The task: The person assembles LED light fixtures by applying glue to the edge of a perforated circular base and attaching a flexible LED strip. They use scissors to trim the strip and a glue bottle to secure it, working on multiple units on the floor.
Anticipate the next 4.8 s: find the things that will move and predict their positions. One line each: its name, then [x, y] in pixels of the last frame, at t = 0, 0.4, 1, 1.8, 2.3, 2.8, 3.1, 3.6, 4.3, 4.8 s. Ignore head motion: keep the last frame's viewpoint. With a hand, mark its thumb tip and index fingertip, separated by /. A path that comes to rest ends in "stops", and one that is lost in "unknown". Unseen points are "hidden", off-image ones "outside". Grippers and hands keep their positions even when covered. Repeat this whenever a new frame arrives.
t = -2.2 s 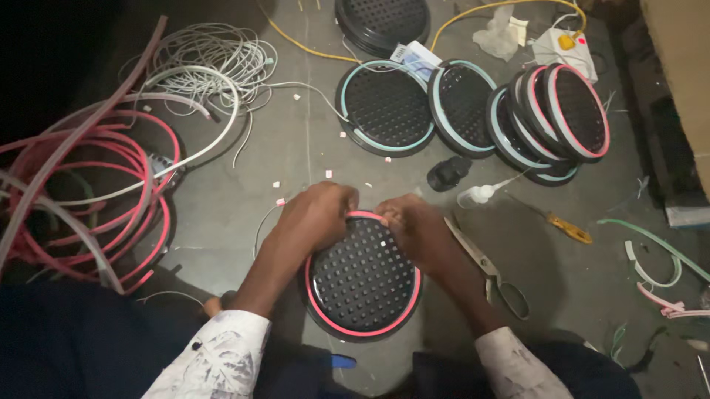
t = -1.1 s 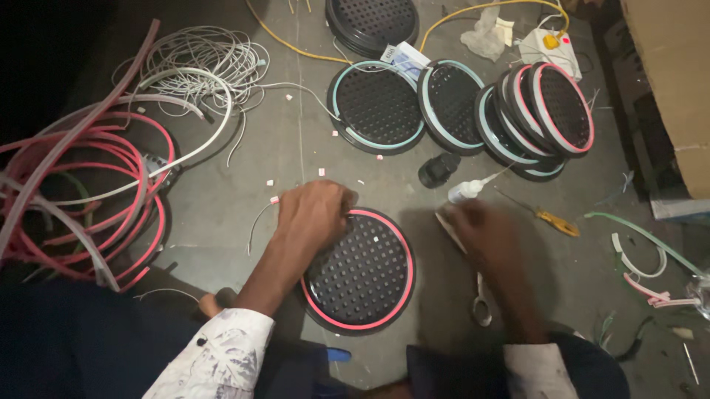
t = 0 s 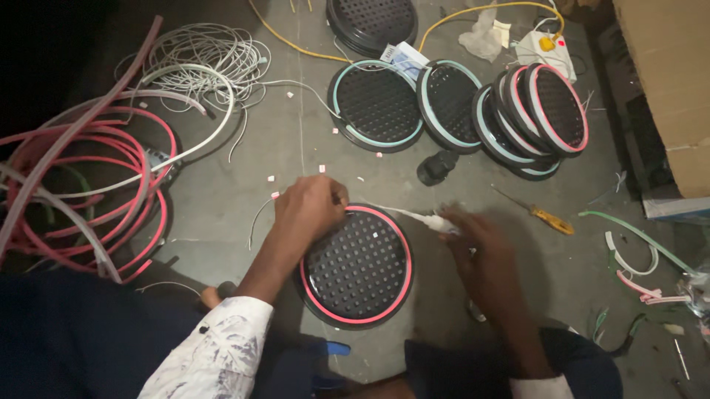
glue bottle with long nozzle: [446, 226] [433, 227] [426, 221] [424, 219] [447, 227] [462, 234] [463, 239] [464, 239] [465, 242] [455, 244]
left hand: [335, 204]/[343, 204] [335, 204]/[334, 201] [334, 195]/[329, 197] [334, 198]/[333, 198] [334, 209]/[343, 201] [337, 203]/[344, 200] [338, 204]/[342, 202] [336, 209]/[344, 205] [349, 211]/[363, 206] [348, 208]/[363, 203]
right hand: [442, 237]/[444, 211] [438, 236]/[436, 214] [435, 229]/[428, 209] [438, 227]/[430, 205] [455, 235]/[453, 212] [466, 241]/[466, 221] [461, 244]/[467, 224] [459, 243]/[465, 224] [458, 244]/[463, 229] [454, 250]/[458, 231]

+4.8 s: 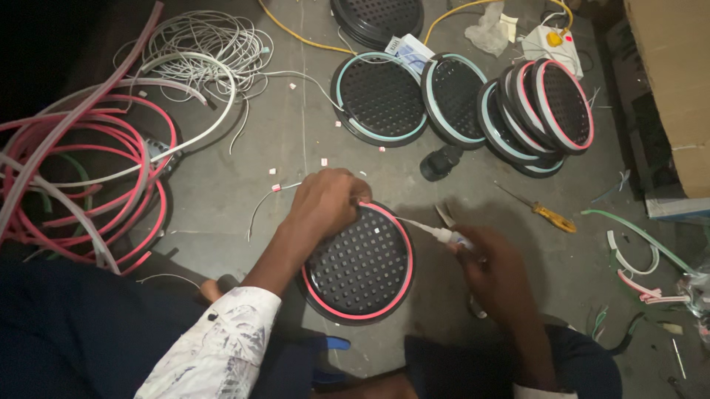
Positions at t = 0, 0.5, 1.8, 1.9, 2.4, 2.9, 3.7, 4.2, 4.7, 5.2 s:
black perforated base with pink LED strip: [357, 260] [358, 261] [355, 258] [355, 257] [359, 264] [354, 268] [624, 78] [590, 117] stops
glue bottle with long nozzle: [456, 241] [450, 236] [505, 211] stops
left hand: [348, 203]/[363, 199] [348, 202]/[363, 198] [346, 205]/[361, 197] [343, 193]/[355, 182] [320, 241]/[300, 226] [318, 232]/[289, 226] [289, 219]/[293, 230] [319, 219]/[313, 225] [325, 230]/[315, 229] [331, 230]/[319, 231]
right hand: [455, 247]/[459, 228] [451, 244]/[452, 226] [501, 217]/[514, 207] [500, 218]/[514, 210] [495, 235]/[515, 237] [398, 268]/[411, 277] [658, 97]/[651, 85] [607, 154]/[591, 164] [591, 239]/[592, 235] [551, 181]/[559, 164]

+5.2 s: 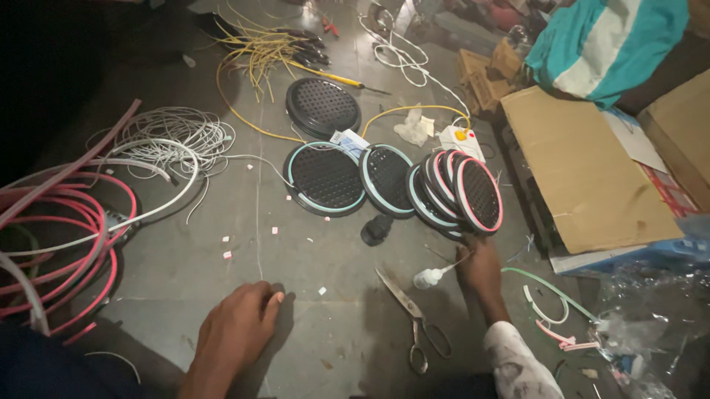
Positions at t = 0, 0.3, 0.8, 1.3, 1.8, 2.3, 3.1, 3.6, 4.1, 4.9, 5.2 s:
green and white LED strip with wire lead: [195, 161] [195, 161] [195, 161] [195, 161] [192, 177] [254, 284] [353, 388] [351, 373] [344, 385] [360, 349] [357, 355]
left hand: [277, 297]/[268, 300] [284, 298]/[271, 300] [277, 299]/[272, 295] [260, 296]/[248, 295] [164, 226]/[154, 220] [234, 283]/[265, 267] outside [236, 220]/[231, 214] [286, 313]/[278, 309] [230, 307]/[213, 304] [203, 348]/[183, 346]
right hand: [460, 249]/[464, 235] [458, 241]/[461, 239] [452, 241]/[456, 242] [479, 257]/[482, 243] [495, 296]/[497, 290] [435, 312]/[436, 298] [365, 352]/[378, 327] [351, 357]/[360, 331] [352, 361]/[361, 340] [379, 326]/[385, 308] [375, 330]/[379, 308]

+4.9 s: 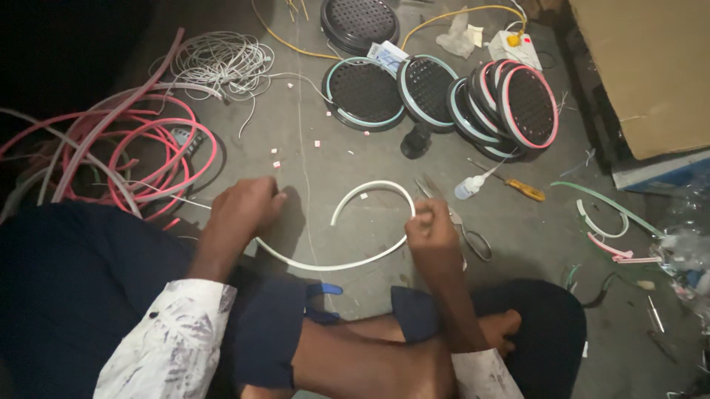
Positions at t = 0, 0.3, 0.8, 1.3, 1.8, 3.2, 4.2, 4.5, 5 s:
green and white LED strip with wire lead: [397, 246] [395, 250] [386, 260] [377, 268] [368, 269] [346, 271] [359, 263] [371, 260] [368, 271]
plain black perforated base: [359, 23] [359, 23] [359, 23] [359, 23] [359, 23] outside [230, 43] [230, 43] [223, 43]
left hand: [283, 197]/[270, 197] [264, 230]/[249, 229] [297, 197]/[285, 193] [334, 201]/[335, 195] [329, 191]/[325, 194] [359, 112]/[332, 92] [330, 106]/[319, 77] [252, 92]/[233, 70] [216, 80]/[219, 93]
right hand: [415, 221]/[422, 206] [410, 221]/[415, 204] [401, 224]/[406, 206] [393, 235]/[401, 209] [354, 276]/[356, 275] [352, 290]/[342, 282] [355, 284]/[352, 277] [368, 277]/[361, 268] [373, 275]/[363, 272]

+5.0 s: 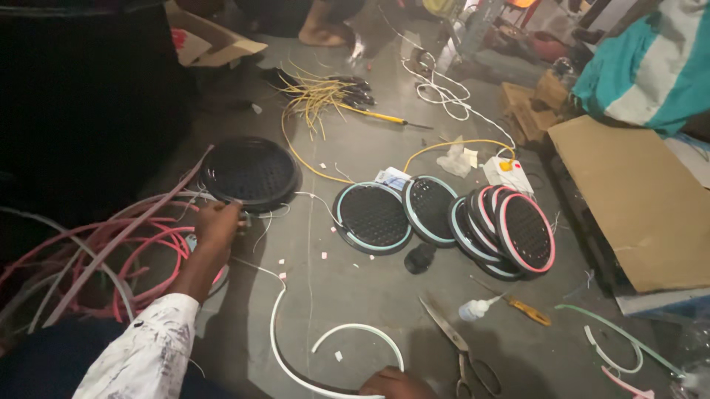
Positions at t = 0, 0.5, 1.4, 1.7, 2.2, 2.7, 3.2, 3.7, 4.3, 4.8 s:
green and white LED strip with wire lead: [368, 396] [407, 372] [385, 362] [468, 353] outside outside outside [520, 387] [451, 331] [444, 316]
plain black perforated base: [248, 173] [253, 174] [224, 154] [253, 221] [339, 266] [334, 276] [323, 317] [325, 323] [333, 336] [348, 328]
left hand: [239, 202]/[239, 212] [238, 186]/[236, 199] [205, 161]/[185, 169] [256, 198]/[228, 187] [344, 281]/[337, 258] [344, 295]/[334, 263] [362, 353]/[371, 299] [372, 329]/[361, 303] [359, 318]/[350, 295] [337, 275]/[344, 290]
right hand: [375, 398]/[365, 393] [367, 391]/[360, 382] [396, 375]/[393, 360] [483, 371]/[478, 362] [475, 378]/[473, 373] [474, 382]/[474, 376] [446, 369]/[448, 363] [459, 376]/[461, 366] [468, 361]/[447, 346] [454, 332]/[433, 327]

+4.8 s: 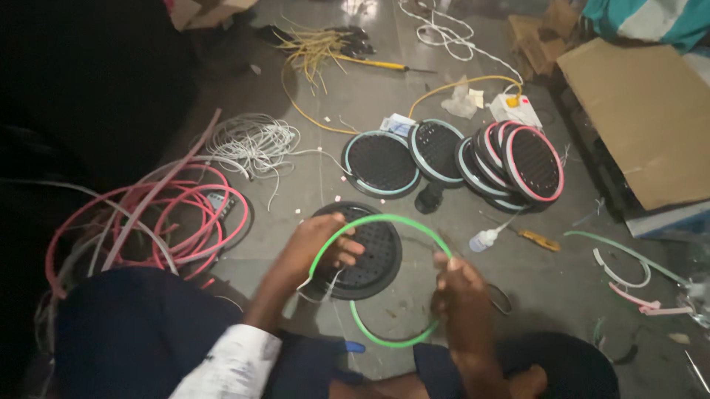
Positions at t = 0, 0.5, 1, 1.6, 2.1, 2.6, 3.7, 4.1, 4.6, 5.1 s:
green and white LED strip with wire lead: [446, 250] [381, 196] [354, 297] [357, 321] [359, 328] [299, 242] [318, 321] [313, 317] [314, 314] [339, 290]
left hand: [345, 221]/[352, 235] [286, 170]/[291, 149] [300, 233]/[282, 212] [329, 249]/[333, 230] [315, 244]/[310, 239] [297, 177]/[302, 164] [355, 230]/[356, 246] [352, 223]/[354, 227] [352, 222]/[355, 225] [369, 224]/[372, 220]
right hand: [456, 264]/[437, 262] [422, 220]/[412, 213] [376, 270]/[381, 255] [383, 290]/[406, 317] [402, 278]/[413, 282] [376, 243]/[367, 239] [375, 262]/[369, 250] [375, 255]/[372, 249] [376, 256]/[371, 248] [398, 257]/[395, 250]

